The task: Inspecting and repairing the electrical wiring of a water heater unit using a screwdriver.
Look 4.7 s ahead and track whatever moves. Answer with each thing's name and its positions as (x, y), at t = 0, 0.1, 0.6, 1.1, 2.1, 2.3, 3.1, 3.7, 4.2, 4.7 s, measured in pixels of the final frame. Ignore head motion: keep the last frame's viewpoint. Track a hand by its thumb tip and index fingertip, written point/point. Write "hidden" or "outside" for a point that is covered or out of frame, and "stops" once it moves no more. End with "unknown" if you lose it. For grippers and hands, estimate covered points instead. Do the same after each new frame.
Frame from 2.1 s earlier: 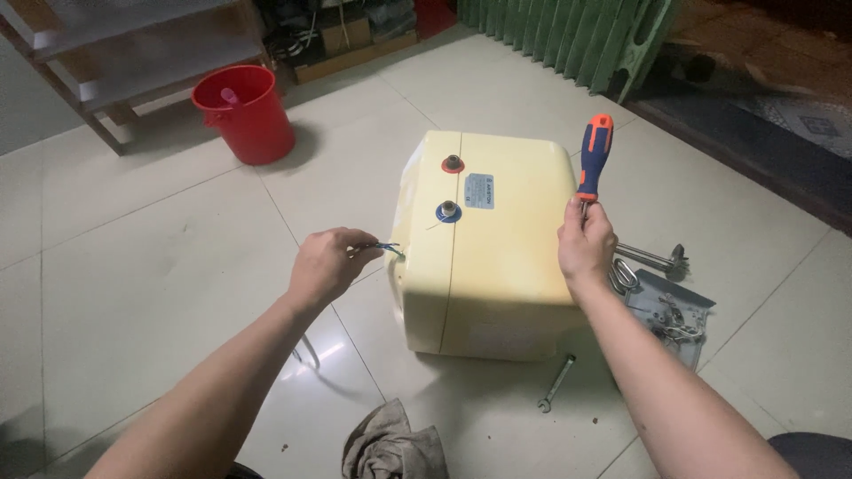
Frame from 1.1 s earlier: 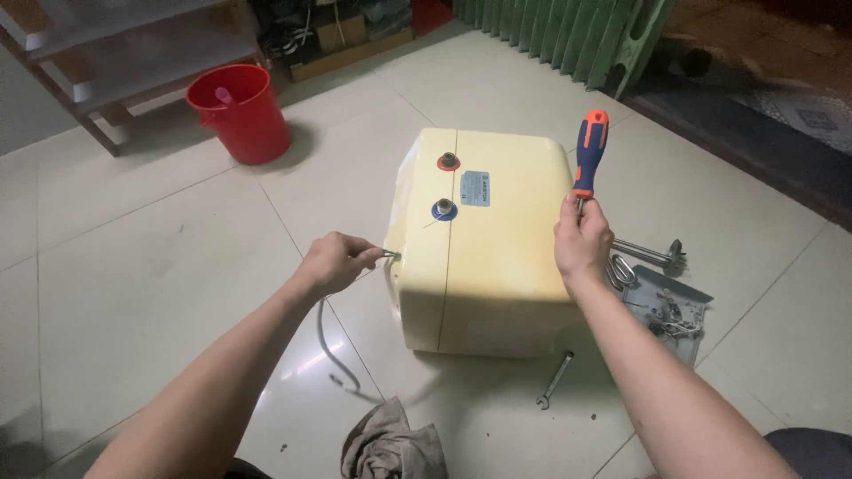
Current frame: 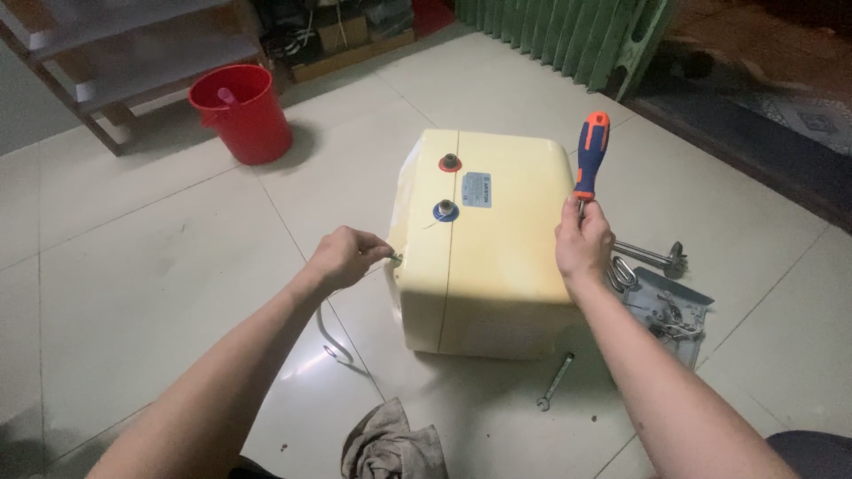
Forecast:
white power cable with colored wires: (381, 255) (380, 256) (386, 261) (315, 349) (350, 317) (348, 319) (312, 303) (352, 309) (370, 271) (360, 260)
left hand: (386, 253)/(389, 252) (383, 259)/(392, 254) (384, 257)/(391, 256) (385, 260)/(390, 269) (399, 266)/(399, 260) (385, 286)/(401, 258) (391, 264)/(394, 256) (398, 277)/(397, 262) (379, 273)/(377, 270) (367, 263)/(369, 257)

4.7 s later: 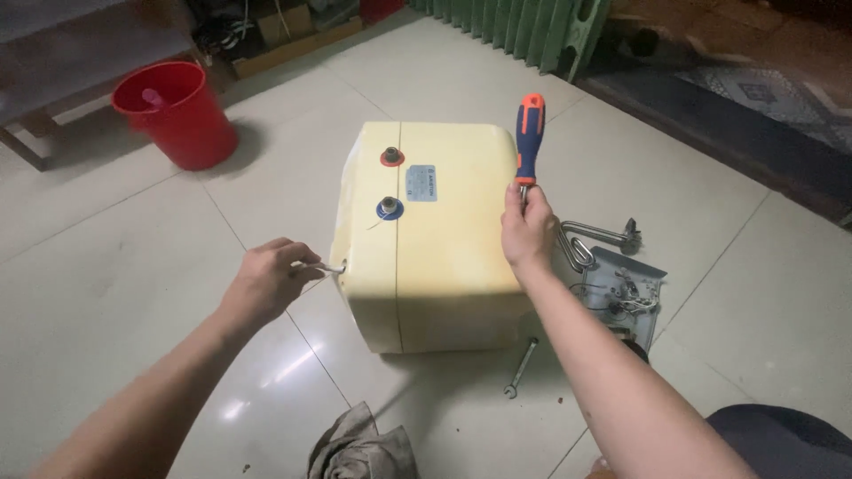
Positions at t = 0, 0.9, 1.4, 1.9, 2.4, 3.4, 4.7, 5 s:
white power cable with colored wires: (309, 266) (318, 266) (339, 268) (293, 332) (323, 270) (326, 275) (337, 268) (334, 277)
left hand: (316, 269)/(318, 262) (324, 264)/(326, 257) (340, 258)/(340, 276) (347, 276)/(338, 279) (314, 272)/(326, 264) (316, 281)/(320, 274) (319, 269)/(325, 269) (314, 275)/(327, 283)

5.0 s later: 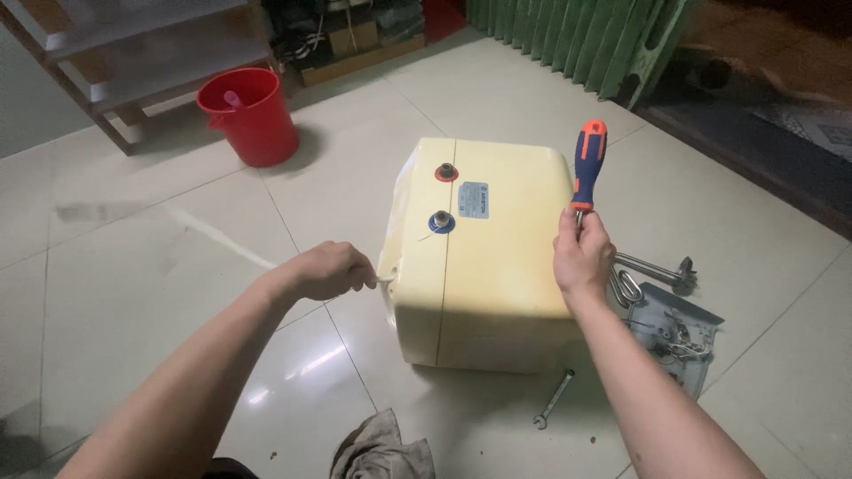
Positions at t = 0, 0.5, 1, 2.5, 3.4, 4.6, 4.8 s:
blue and orange screwdriver: (583, 194) (584, 195) (583, 196) (584, 193) (584, 193) (482, 193) (485, 195)
left hand: (360, 275)/(370, 284) (362, 286)/(363, 277) (361, 269)/(365, 270) (373, 270)/(379, 264) (374, 271)/(371, 290) (383, 276)/(387, 281) (382, 289)/(388, 273)
right hand: (571, 208)/(562, 231) (571, 210)/(563, 232) (569, 209)/(562, 233) (571, 208)/(564, 232) (571, 209)/(564, 230) (495, 233)/(501, 223) (431, 257)/(441, 243)

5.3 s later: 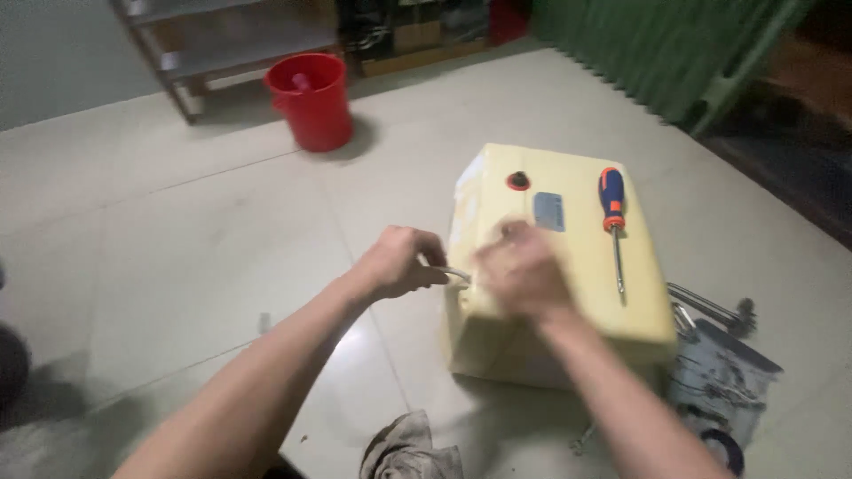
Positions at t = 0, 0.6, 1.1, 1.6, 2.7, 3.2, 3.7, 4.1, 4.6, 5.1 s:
blue and orange screwdriver: (614, 220) (560, 208) (527, 208) (526, 207) (537, 223) stops
white power cable with colored wires: (445, 270) (454, 275) (457, 271) (455, 290) (446, 269) (439, 285) (436, 282) (443, 291) (413, 265) (436, 286)
left hand: (439, 277)/(438, 267) (446, 279)/(443, 273) (448, 272)/(444, 268) (444, 284)/(443, 293) (442, 271)/(439, 275) (436, 276)/(436, 291) (429, 280)/(426, 281) (441, 281)/(433, 300) (400, 260)/(403, 267) (433, 296)/(433, 284)
right hand: (484, 257)/(493, 258) (568, 246)/(554, 216) (551, 226)/(536, 206) (539, 228)/(534, 202) (458, 300)/(449, 267) (452, 288)/(451, 271) (446, 288)/(446, 268) (450, 298)/(446, 275) (480, 298)/(479, 264) (456, 288)/(459, 283)

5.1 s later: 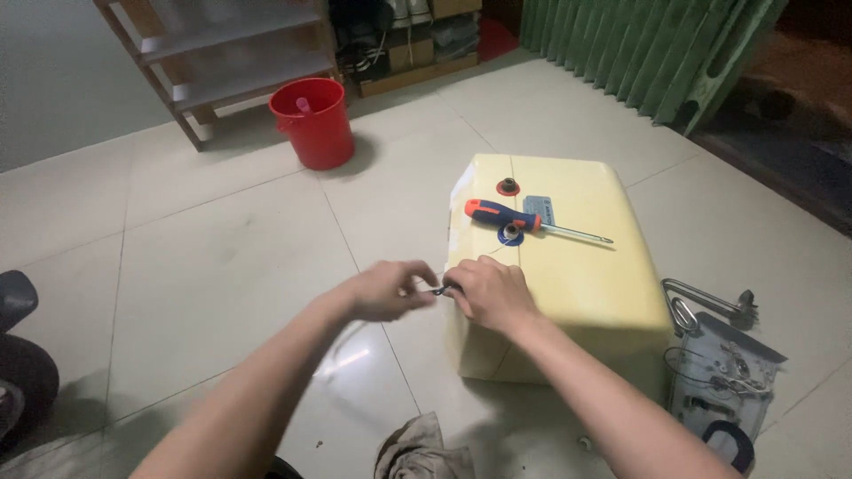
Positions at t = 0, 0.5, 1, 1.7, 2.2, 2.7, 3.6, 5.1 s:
white power cable with colored wires: (433, 290) (355, 266) (390, 232) (538, 239) (550, 258) (557, 256) (566, 253) (584, 263)
left hand: (429, 299)/(430, 288) (343, 266)/(349, 280) (368, 234)/(372, 247) (513, 252)/(513, 260) (533, 253)/(544, 276) (542, 260)/(543, 258) (552, 264)/(557, 253) (572, 262)/(578, 265)
right hand: (453, 291)/(455, 286) (435, 288)/(428, 240) (419, 268)/(411, 220) (605, 252)/(586, 226) (603, 233)/(596, 249) (590, 265)/(584, 277) (587, 242)/(582, 258) (587, 236)/(585, 266)

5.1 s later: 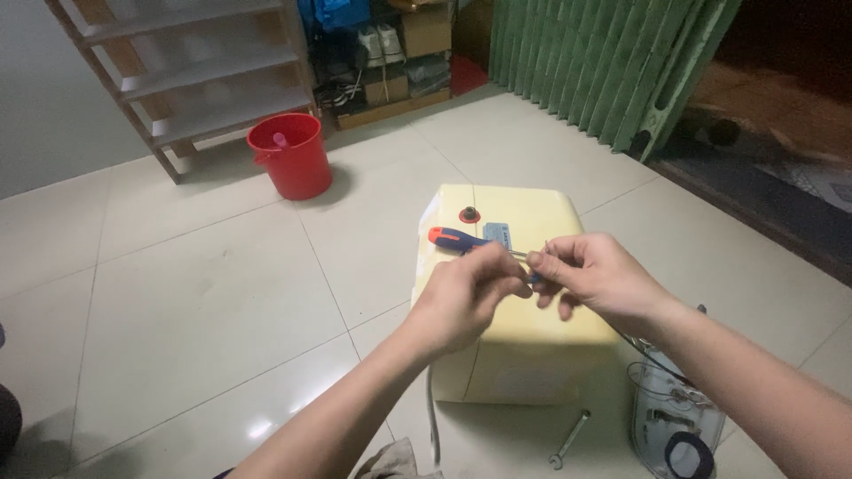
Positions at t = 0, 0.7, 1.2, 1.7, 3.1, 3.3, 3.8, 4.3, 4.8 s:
white power cable with colored wires: (528, 279) (529, 308) (530, 308) (534, 303) (534, 285) (528, 277) (525, 286) (528, 285) (532, 283)
left hand: (515, 279)/(521, 281) (523, 315)/(518, 310) (526, 323)/(525, 324) (531, 307)/(531, 324) (522, 283)/(534, 273) (514, 277)/(526, 269) (517, 280)/(528, 284) stops
right hand: (530, 254)/(533, 282) (519, 280)/(533, 305) (519, 286)/(531, 291) (560, 292)/(541, 279) (544, 281)/(551, 245) (538, 293)/(548, 225) (538, 283)/(527, 273) (541, 285)/(535, 258) (542, 274)/(537, 266)

